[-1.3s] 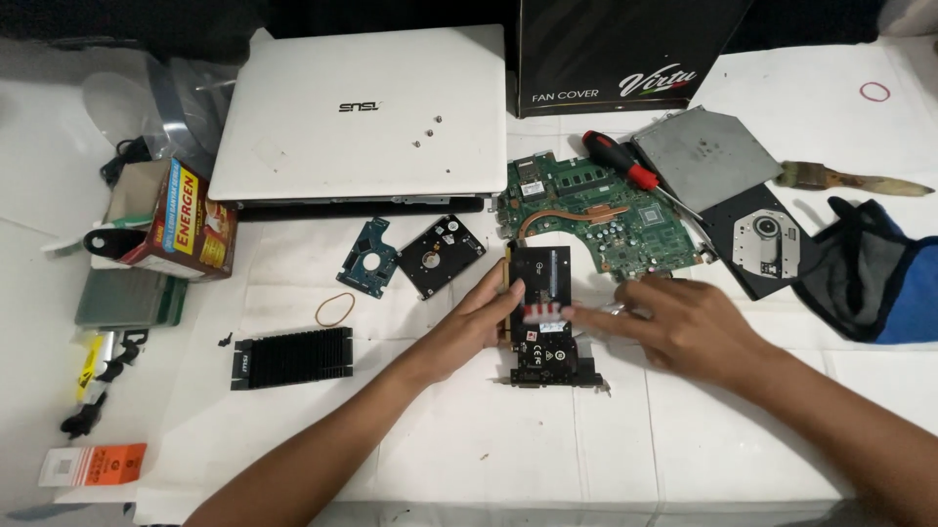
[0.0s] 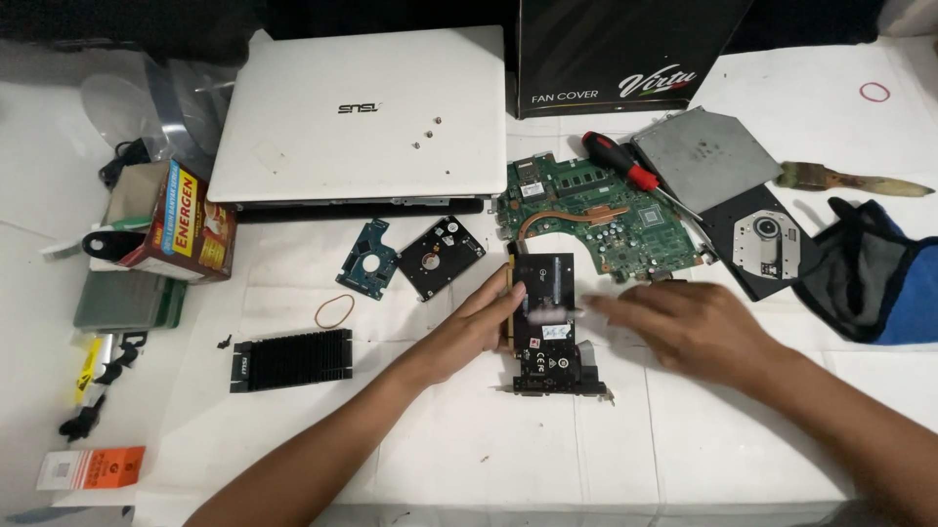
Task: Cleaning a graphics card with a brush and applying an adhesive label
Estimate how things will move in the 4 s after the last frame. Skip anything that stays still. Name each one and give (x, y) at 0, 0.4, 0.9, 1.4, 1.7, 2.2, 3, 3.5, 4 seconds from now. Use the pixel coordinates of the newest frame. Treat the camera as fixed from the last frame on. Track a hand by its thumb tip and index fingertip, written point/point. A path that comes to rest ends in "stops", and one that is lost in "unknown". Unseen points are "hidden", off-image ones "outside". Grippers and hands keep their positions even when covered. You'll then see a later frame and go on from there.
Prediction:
white toothbrush with pink bristles: (595, 310) (613, 284) (591, 333) (619, 305) (618, 310) (601, 346) (608, 335) (609, 326) (604, 335)
right hand: (632, 318)/(587, 307) (643, 283)/(624, 273) (606, 340)/(586, 326) (631, 298)/(642, 297) (635, 305)/(641, 302) (610, 340)/(619, 336) (616, 326)/(629, 322) (619, 316)/(630, 314) (613, 329)/(622, 324)

